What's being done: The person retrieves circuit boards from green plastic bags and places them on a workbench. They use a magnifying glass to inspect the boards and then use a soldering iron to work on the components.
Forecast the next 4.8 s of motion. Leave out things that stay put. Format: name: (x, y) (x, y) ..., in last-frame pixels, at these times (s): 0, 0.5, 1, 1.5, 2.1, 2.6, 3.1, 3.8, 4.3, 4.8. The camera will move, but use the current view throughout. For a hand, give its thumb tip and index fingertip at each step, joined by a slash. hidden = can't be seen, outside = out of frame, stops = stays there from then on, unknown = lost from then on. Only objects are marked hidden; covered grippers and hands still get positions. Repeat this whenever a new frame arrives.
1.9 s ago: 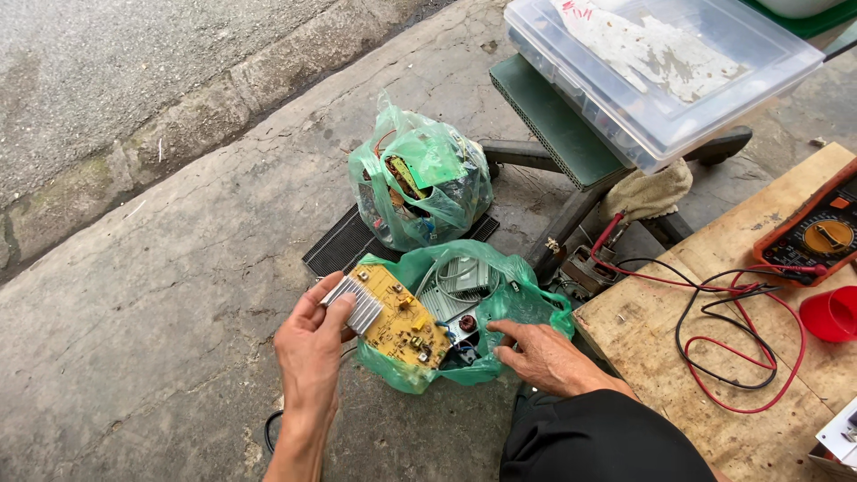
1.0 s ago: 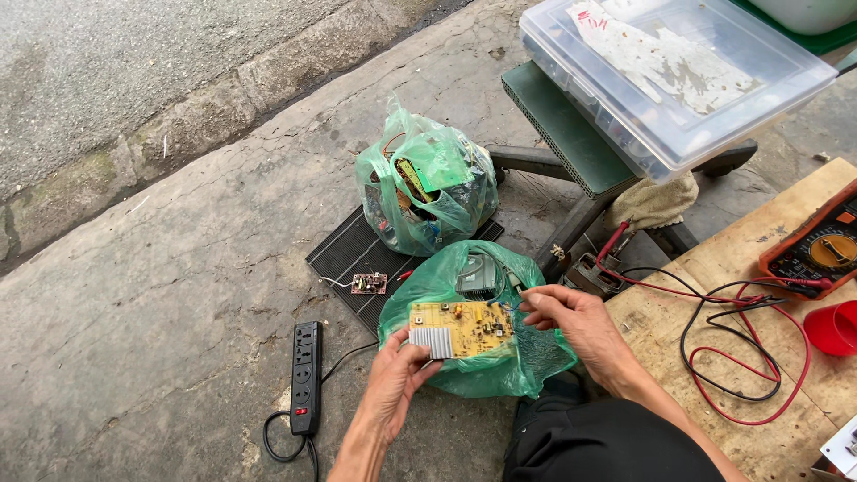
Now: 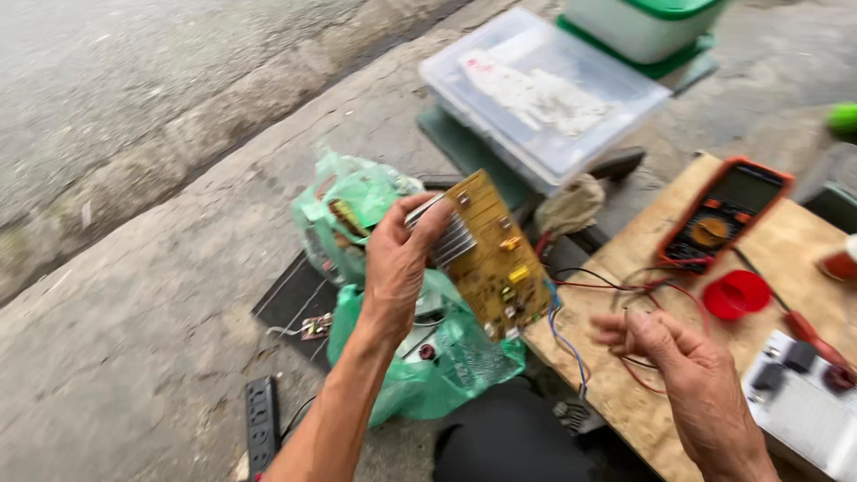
yellow circuit board with heatsink: (485, 254) outside outside outside outside outside outside outside outside outside
left hand: (449, 214)/(446, 205) outside outside outside/(848, 404) (847, 445)/(811, 406) (837, 423)/(829, 420) (835, 443)/(803, 430) (833, 436)/(814, 430) (832, 433)/(826, 436) (829, 441)/(822, 438)
right hand: (636, 321)/(623, 345) outside outside outside outside outside outside outside outside outside

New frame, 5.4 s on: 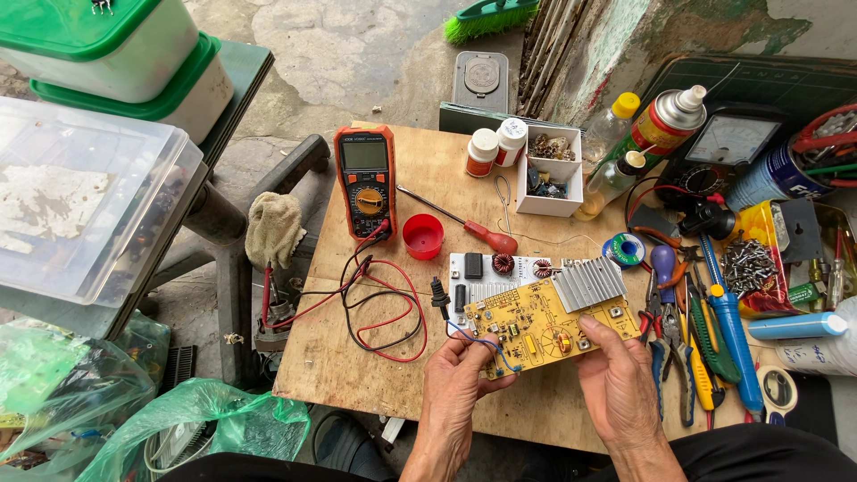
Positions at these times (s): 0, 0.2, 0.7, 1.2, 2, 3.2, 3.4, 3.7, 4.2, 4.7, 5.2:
yellow circuit board with heatsink: (550, 320) (551, 320) (546, 319) (544, 315) (546, 313) (558, 306) (569, 313) (584, 322) (600, 332) (593, 329) (611, 339)
left hand: (495, 344)/(496, 338) (496, 345)/(498, 337) (490, 344)/(493, 338) (490, 341)/(488, 336) (490, 341)/(485, 335) (502, 347)/(493, 325) (508, 354)/(507, 338) (512, 364)/(517, 350) (512, 371)/(521, 361) (516, 369)/(518, 358) (531, 381)/(535, 367)
right hand: (585, 326)/(574, 318) (584, 326)/(576, 316) (598, 322)/(582, 300) (621, 319)/(590, 292) (644, 317)/(597, 290) (624, 318)/(603, 292) (657, 314)/(613, 292) (687, 317)/(614, 285) (726, 328)/(637, 271) (718, 327)/(640, 272) (736, 331)/(641, 271)

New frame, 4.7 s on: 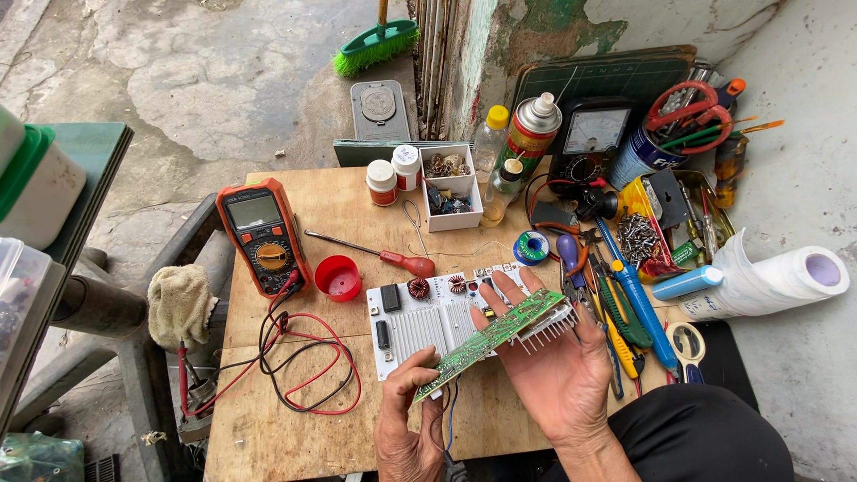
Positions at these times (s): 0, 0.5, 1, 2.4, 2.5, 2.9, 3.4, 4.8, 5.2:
yellow circuit board with heatsink: (493, 340) (507, 347) (528, 361) (530, 362) (530, 362) (470, 324) (467, 327) (463, 338) (464, 341)
left hand: (436, 395)/(436, 384) (448, 405)/(450, 390) (466, 423)/(489, 414) (475, 417)/(471, 402) (475, 418)/(470, 401) (436, 388)/(432, 364) (426, 380)/(429, 357) (419, 376)/(427, 374) (398, 367)/(415, 368)
right hand: (584, 316)/(519, 277) (597, 318)/(520, 275) (598, 313)/(532, 273) (581, 307)/(531, 274) (582, 307)/(531, 275) (552, 306)/(535, 291) (527, 316)/(529, 295) (523, 324)/(525, 302) (517, 325)/(520, 305)

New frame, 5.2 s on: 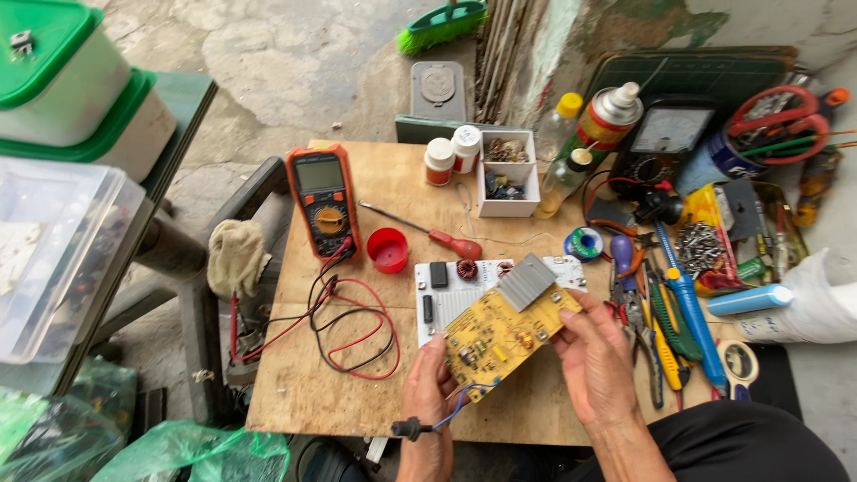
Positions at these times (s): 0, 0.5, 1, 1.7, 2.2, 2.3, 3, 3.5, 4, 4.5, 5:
yellow circuit board with heatsink: (509, 328) (464, 327) (454, 303) (460, 299) (463, 301) (461, 302) (458, 307) (457, 307) (460, 308) (455, 308) (453, 303)
magnifying glass with blue handle: (739, 372) (739, 372) (737, 373) (755, 379) (704, 363) (691, 359) (572, 323) (552, 329) (483, 365) (472, 385) (475, 385)
left hand: (441, 344)/(456, 347) (427, 345)/(428, 333) (427, 335)/(421, 322) (432, 332)/(429, 318) (436, 333)/(433, 320) (434, 335)/(432, 321) (430, 339)/(429, 327) stops
right hand: (566, 320)/(570, 301) (609, 300)/(599, 287) (728, 389)/(752, 397) (748, 393)/(783, 394) unknown

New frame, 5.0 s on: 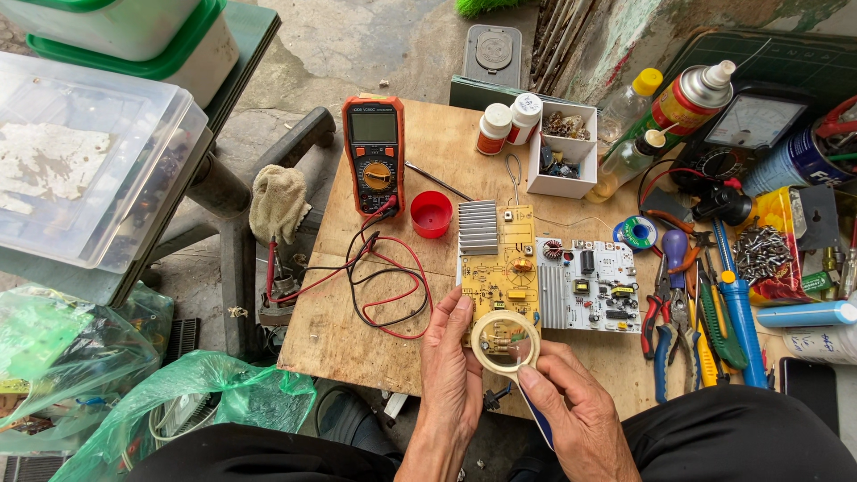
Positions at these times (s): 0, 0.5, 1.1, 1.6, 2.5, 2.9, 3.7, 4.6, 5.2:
yellow circuit board with heatsink: (499, 273) (488, 275) (485, 277) (486, 277) (488, 275) (478, 271) (422, 346) (449, 334) (450, 343)
magnifying glass with blue handle: (514, 357) (507, 360) (506, 357) (506, 358) (510, 358) (595, 318) (462, 315) (488, 327) (489, 338)
left hand: (467, 308)/(464, 295) (460, 307)/(456, 297) (460, 308)/(455, 296) (460, 309)/(456, 297) (461, 307)/(457, 297) (445, 300)/(446, 287) (407, 317)/(414, 319) (393, 316)/(384, 300) (394, 309)/(390, 305)
right hand: (526, 377)/(509, 380) (517, 380)/(497, 379) (515, 378)/(498, 351) (517, 378)/(498, 351) (521, 378)/(501, 352) (600, 337)/(577, 343) (456, 349)/(438, 349) (479, 351)/(471, 338) (478, 367)/(474, 347)

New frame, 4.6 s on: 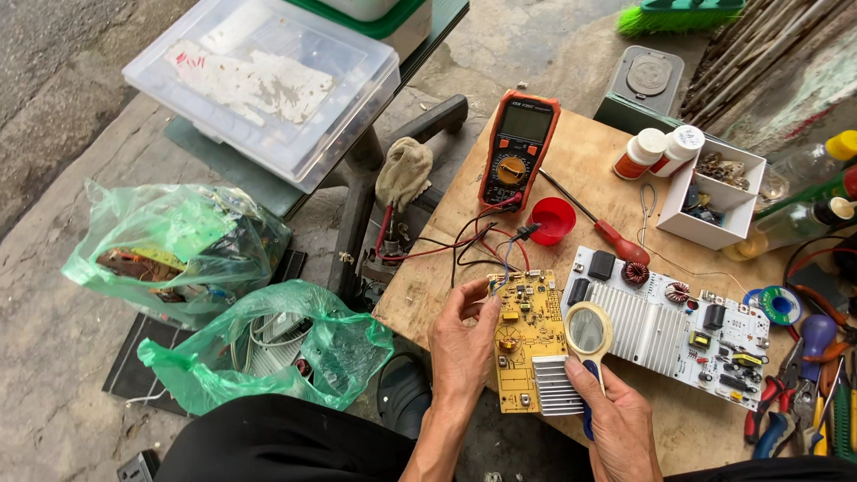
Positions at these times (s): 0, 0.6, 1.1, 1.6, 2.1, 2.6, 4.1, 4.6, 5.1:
yellow circuit board with heatsink: (533, 343) (532, 351) (530, 351) (526, 348) (527, 348) (526, 348) (533, 316) stops
magnifying glass with blue handle: (588, 348) (583, 360) (583, 361) (580, 356) (578, 357) (579, 357) outside stops
left hand: (499, 306)/(492, 289) (499, 300)/(495, 295) (498, 299)/(498, 292) (496, 294)/(496, 295) (488, 293)/(490, 286) (492, 291)/(493, 281) (468, 270)/(447, 263) (461, 274)/(422, 267) unknown
right hand: (571, 368)/(563, 353) (563, 383)/(560, 363) (564, 384)/(555, 366) (562, 379)/(554, 361) (558, 380)/(553, 362) (560, 378)/(550, 361) outside outside outside

